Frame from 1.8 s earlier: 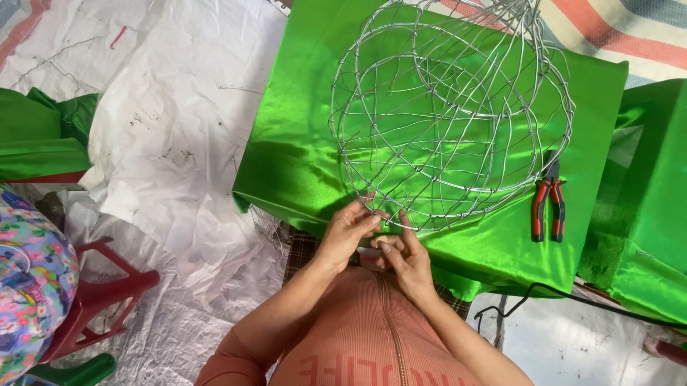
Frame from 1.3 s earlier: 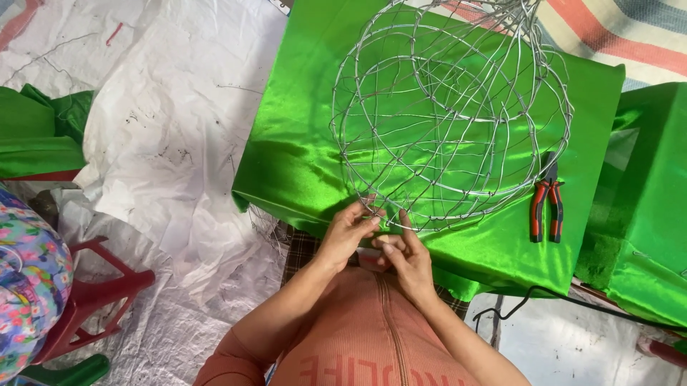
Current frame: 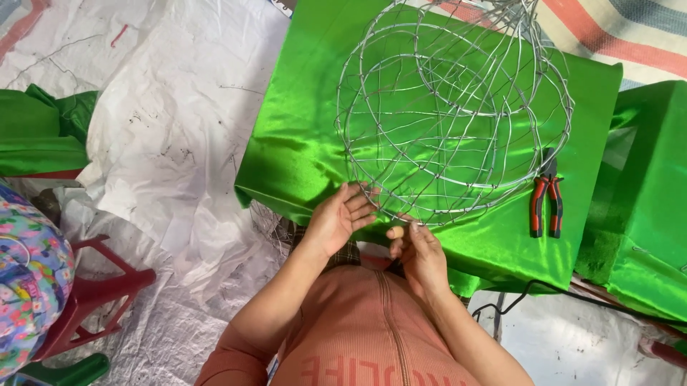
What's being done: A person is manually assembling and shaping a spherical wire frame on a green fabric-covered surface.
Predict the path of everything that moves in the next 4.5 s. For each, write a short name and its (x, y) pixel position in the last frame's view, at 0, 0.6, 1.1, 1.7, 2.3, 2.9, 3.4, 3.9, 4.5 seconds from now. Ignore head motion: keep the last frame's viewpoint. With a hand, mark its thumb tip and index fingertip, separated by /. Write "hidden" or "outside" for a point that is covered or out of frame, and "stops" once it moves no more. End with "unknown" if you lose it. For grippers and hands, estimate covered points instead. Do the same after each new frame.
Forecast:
spherical wire frame: (453, 113) (453, 128) (453, 128) (451, 125) (446, 118) (446, 125) (435, 119) (450, 128) (449, 114)
left hand: (344, 183)/(366, 183) (346, 229)/(355, 213) (390, 244)/(386, 219) (400, 225)/(398, 203) (398, 222)/(394, 206) (397, 223)/(396, 210) (391, 223)/(389, 209) (390, 229)/(389, 211) (386, 215)/(387, 202)
right hand: (414, 224)/(401, 214) (399, 254)/(398, 232) (423, 257)/(430, 235) (411, 231)/(409, 218) (408, 232)/(404, 213) (408, 230)/(409, 215) (410, 229)/(409, 214) (407, 245)/(413, 225) (486, 214)/(497, 200)

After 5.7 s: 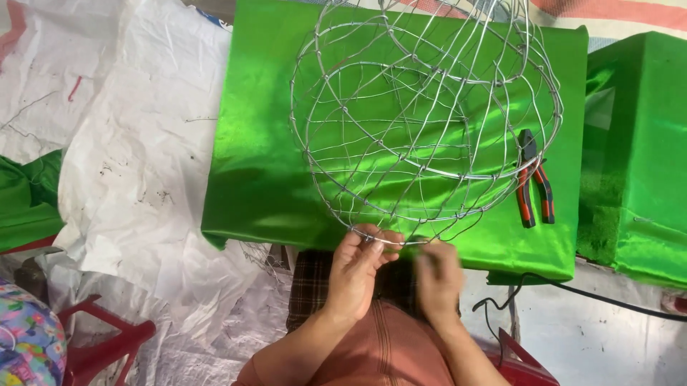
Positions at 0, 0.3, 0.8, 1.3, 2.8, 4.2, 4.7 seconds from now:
spherical wire frame: (426, 116) (424, 117) (411, 116) (395, 116) (434, 113) (442, 116) (443, 114)
left hand: (381, 243)/(380, 237) (379, 247)/(378, 233) (364, 242)/(356, 231) (351, 231)/(337, 228) (372, 222)/(396, 212) (351, 222)/(384, 238) (352, 224)/(387, 240)
right hand: (424, 253)/(428, 247) (352, 248)/(340, 221) (472, 226)/(487, 199) (447, 207)/(475, 175) (456, 225)/(504, 195) (455, 214)/(482, 191) (471, 216)/(499, 199)

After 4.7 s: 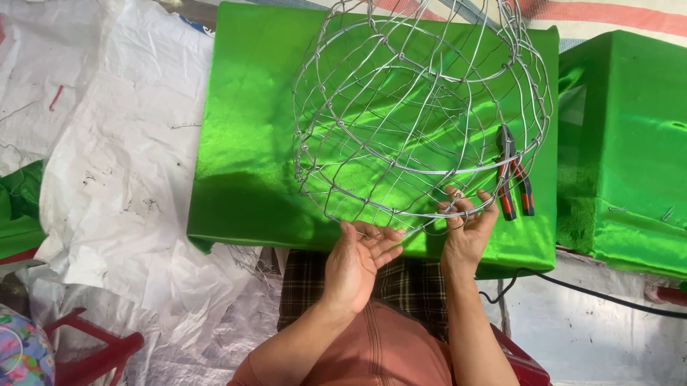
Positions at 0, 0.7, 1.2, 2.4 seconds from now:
spherical wire frame: (422, 113) (422, 113) (421, 114) (410, 122)
left hand: (338, 222)/(372, 236) (342, 224)/(375, 240) (347, 230)/(378, 243) (355, 234)/(369, 222)
right hand: (454, 211)/(480, 194) (433, 227)/(425, 223) (442, 221)/(439, 227) (481, 232)/(482, 219)

